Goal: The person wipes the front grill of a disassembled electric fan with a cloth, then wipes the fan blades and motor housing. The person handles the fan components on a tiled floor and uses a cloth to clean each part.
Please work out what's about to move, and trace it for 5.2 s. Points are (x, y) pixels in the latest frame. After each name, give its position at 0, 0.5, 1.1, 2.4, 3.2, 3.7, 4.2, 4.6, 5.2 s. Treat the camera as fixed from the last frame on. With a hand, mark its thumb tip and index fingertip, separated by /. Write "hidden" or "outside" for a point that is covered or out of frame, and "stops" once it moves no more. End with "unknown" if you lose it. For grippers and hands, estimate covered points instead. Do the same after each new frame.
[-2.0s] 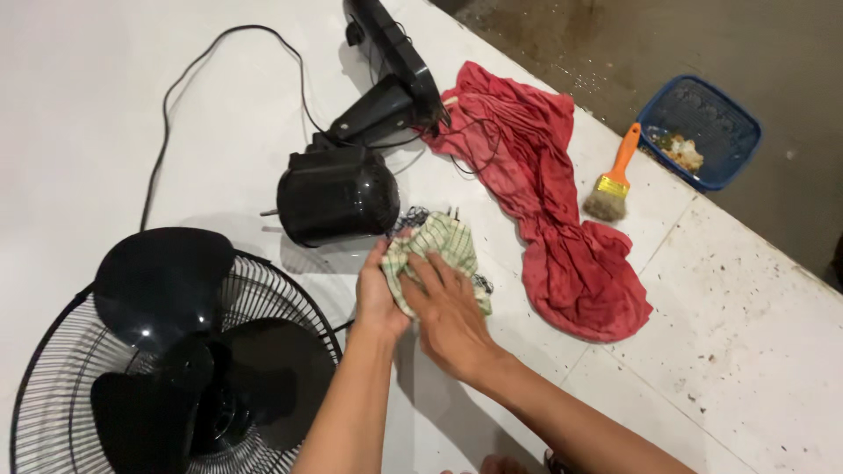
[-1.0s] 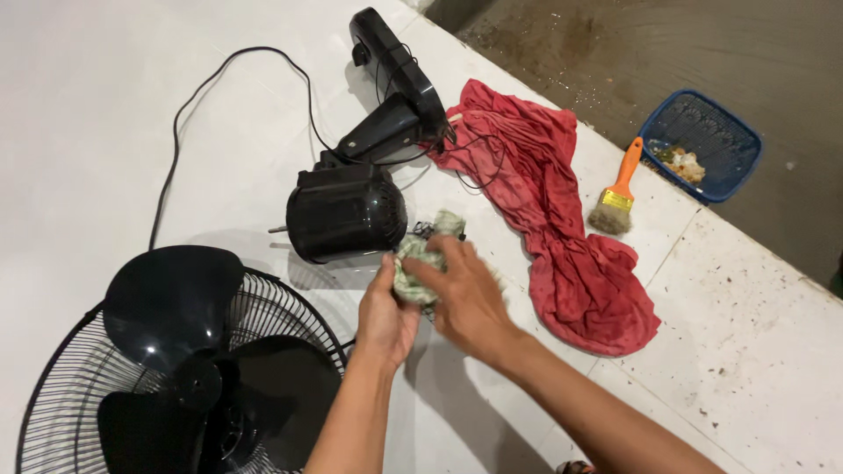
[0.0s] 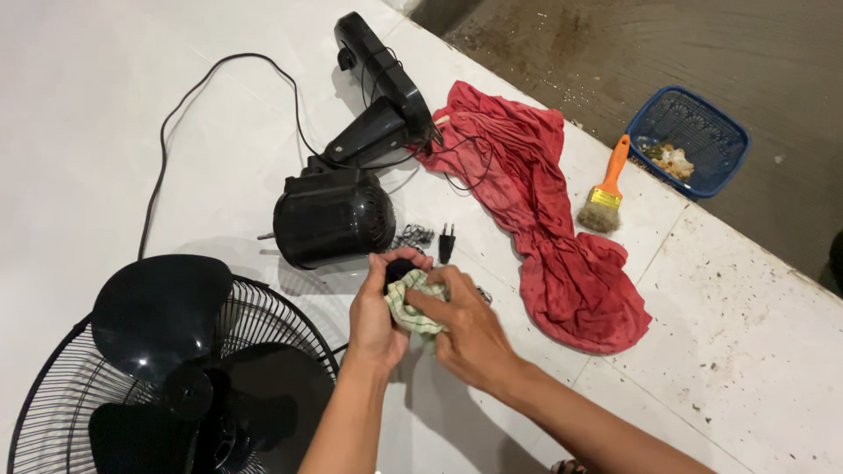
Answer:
green checked cloth: (415, 302) (410, 308) (480, 281) (481, 295) (518, 306) (499, 311) (450, 272) (456, 265) (474, 316)
round black blade cap: (399, 271) (401, 270) (413, 262) (427, 319) (346, 392) stops
black plastic ring nut: hidden hidden hidden hidden (461, 297) (425, 278) (439, 299) (454, 302) (433, 277)
left hand: (371, 255)/(410, 253) (380, 254)/(413, 249) (390, 255)/(402, 261) (411, 298)/(412, 306) (465, 313)/(449, 270) (439, 297)/(415, 257) (445, 314)/(426, 274) (455, 312)/(437, 271) (415, 274)/(440, 278)
right hand: (447, 327)/(408, 293) (422, 341)/(404, 298) (507, 223)/(479, 226) (472, 230)/(474, 240) (502, 255)/(503, 256) (468, 261)/(473, 252) (447, 286)/(451, 277) (456, 279)/(462, 274) (474, 272)/(477, 262)

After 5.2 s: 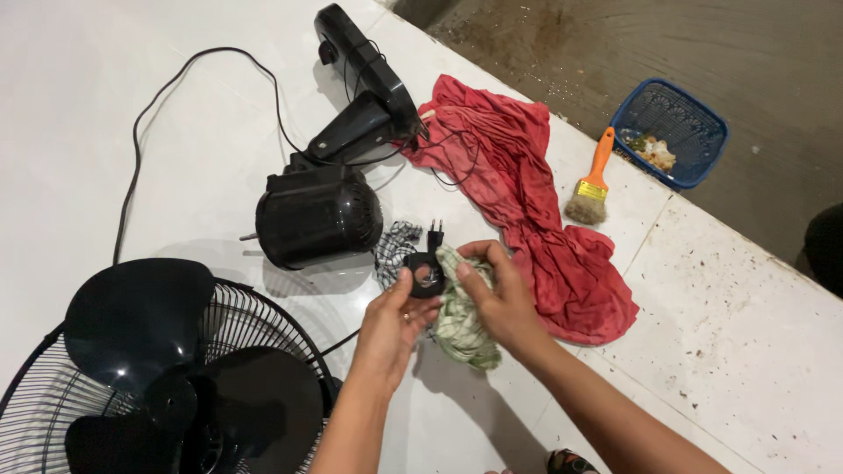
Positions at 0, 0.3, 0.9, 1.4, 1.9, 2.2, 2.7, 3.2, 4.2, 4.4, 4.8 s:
green checked cloth: (464, 313) (437, 270) (458, 258) (494, 261) (440, 272) (477, 287) (428, 255) (465, 288) (468, 276) (423, 255) (447, 317)
black plastic ring nut: (423, 275) (432, 266) (450, 288) (443, 257) (451, 264) (456, 269) (432, 295) (435, 275) (417, 262) (405, 265) (431, 267)
left hand: (405, 273)/(429, 276) (416, 276)/(435, 279) (429, 288)/(445, 293) (437, 281)/(439, 274) (431, 297)/(438, 280) (465, 311)/(454, 285) (445, 305)/(445, 294) (451, 307)/(450, 283) (401, 266)/(413, 257) (398, 266)/(416, 257) (408, 269)/(426, 264)
right hand: (464, 269)/(467, 260) (444, 280)/(446, 268) (467, 273)/(467, 262) (502, 237)/(505, 230) (449, 258)/(448, 250) (474, 233)/(468, 241) (443, 264)/(438, 259) (454, 238)/(447, 244) (477, 240)/(470, 253) (444, 267)/(440, 233) (454, 278)/(447, 241)

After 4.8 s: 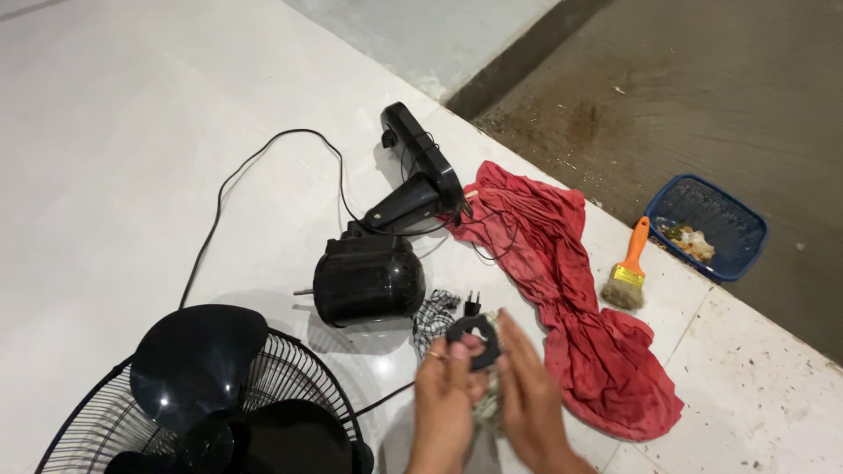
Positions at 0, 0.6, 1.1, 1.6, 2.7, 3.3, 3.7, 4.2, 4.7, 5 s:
green checked cloth: (490, 395) (525, 363) (467, 270) (449, 250) (415, 195) (429, 207) (423, 227) (426, 294) (442, 302) (442, 302)
black plastic ring nut: (472, 342) (491, 381) stops
left hand: (453, 344)/(470, 340) (446, 368)/(436, 356) (410, 314)/(357, 229) (397, 314)/(383, 229) (395, 309)/(366, 228) (387, 304)/(368, 234) (395, 314)/(379, 246) (400, 338)/(370, 259) (364, 307)/(327, 279) (311, 300)/(282, 276)
right hand: (498, 357)/(492, 321) (536, 324)/(548, 319) (460, 253)/(465, 243) (417, 257)/(419, 258) (408, 228)/(403, 222) (393, 269)/(380, 240) (410, 295)/(396, 264) (454, 341)/(438, 328) (413, 257)/(412, 251) (362, 240)/(350, 214)

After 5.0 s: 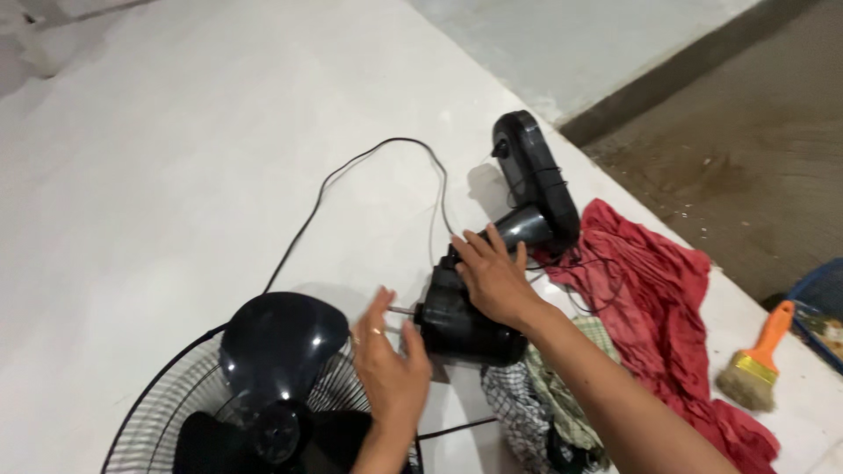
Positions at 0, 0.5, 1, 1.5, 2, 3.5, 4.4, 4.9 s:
black fan motor with base: (474, 305) (479, 306) (478, 301) (478, 301) (475, 306) (491, 314) (478, 290) (500, 309)
left hand: (406, 323)/(382, 291) (436, 303)/(426, 294) (373, 293)/(347, 245) (343, 316)/(320, 279) (317, 316)/(285, 276) (530, 374)/(521, 374) (504, 368)/(431, 326) (476, 451)/(416, 251)
right hand: (464, 266)/(456, 236) (485, 267)/(485, 246) (673, 319)/(691, 312) (594, 335)/(580, 309) (469, 367)/(469, 288) (592, 268)/(578, 237) (543, 258)/(557, 213) (501, 337)/(541, 295)

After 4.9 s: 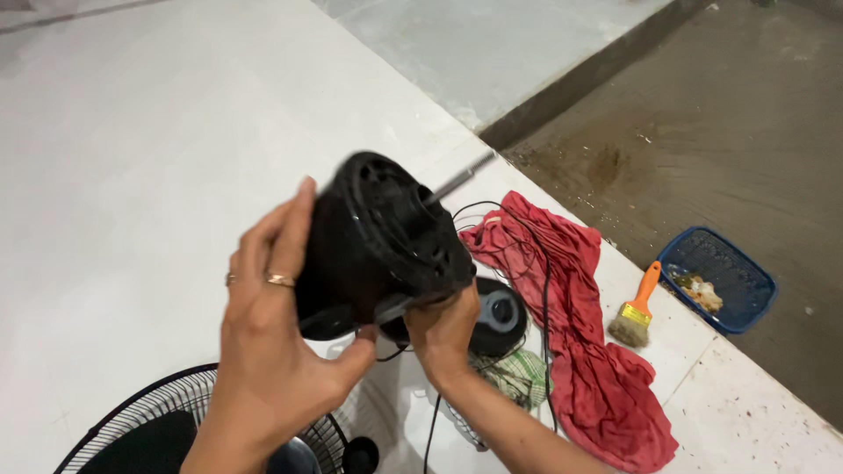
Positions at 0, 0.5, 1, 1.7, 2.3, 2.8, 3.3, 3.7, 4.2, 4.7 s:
black fan motor with base: (393, 250) (359, 290) (357, 292) (354, 293) (345, 291) (348, 291) (354, 290) stops
black three-blade fan propeller: (158, 450) (158, 450) (158, 450) (158, 450) (158, 450) outside (244, 457) (244, 437) outside outside
black wire fan grill: (191, 428) (191, 428) (191, 428) (191, 428) (191, 428) (191, 428) (191, 428) (191, 428) outside outside
left hand: (365, 332)/(302, 178) (351, 343)/(292, 245) (347, 338)/(284, 262) (336, 296)/(283, 260) (334, 294)/(281, 255) (337, 298)/(286, 254) (344, 298)/(292, 252) (344, 295)/(292, 251) (346, 290)/(297, 245) (350, 291)/(300, 248)
right hand: (407, 285)/(433, 247) (394, 327)/(421, 286) (429, 340)/(425, 286) (442, 345)/(432, 298) (437, 402)/(430, 391) outside/(265, 473) (361, 422)/(353, 407) (380, 405)/(372, 395) outside/(335, 429) (374, 463)/(356, 410)

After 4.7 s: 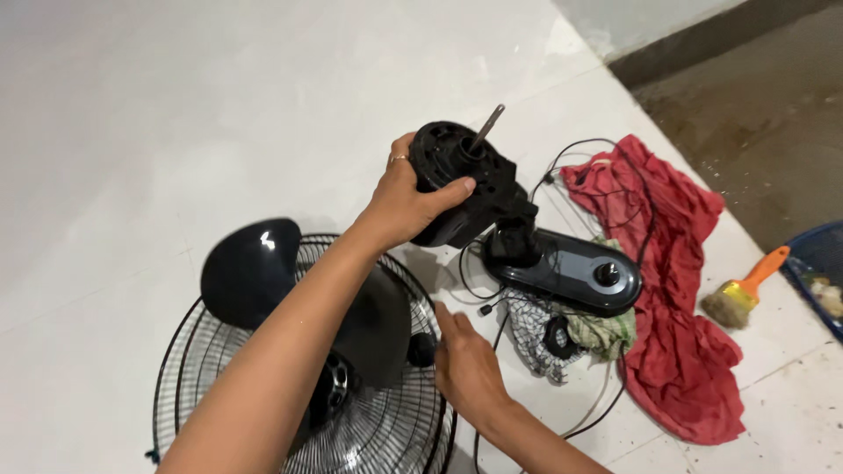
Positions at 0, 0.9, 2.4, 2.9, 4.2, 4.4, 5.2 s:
black plastic ring nut: (561, 337) (561, 337) (510, 113) (479, 150) (481, 163) (471, 155) (476, 154)
black fan motor with base: (474, 190) (473, 193) (465, 173) (460, 177) (460, 191) stops
black three-blade fan propeller: (296, 323) (287, 352) (200, 401) stops
black wire fan grill: (306, 382) (323, 367) stops
left hand: (470, 186)/(422, 135) (475, 186)/(426, 137) (475, 216)/(426, 131) (476, 218)/(424, 130) (467, 229)/(428, 128) stops
right hand: (449, 351)/(441, 303) (398, 354)/(414, 331) (502, 136)/(499, 72) (472, 173)/(464, 109) (461, 132)/(501, 145) (440, 160)/(440, 97) (436, 164)/(466, 45)

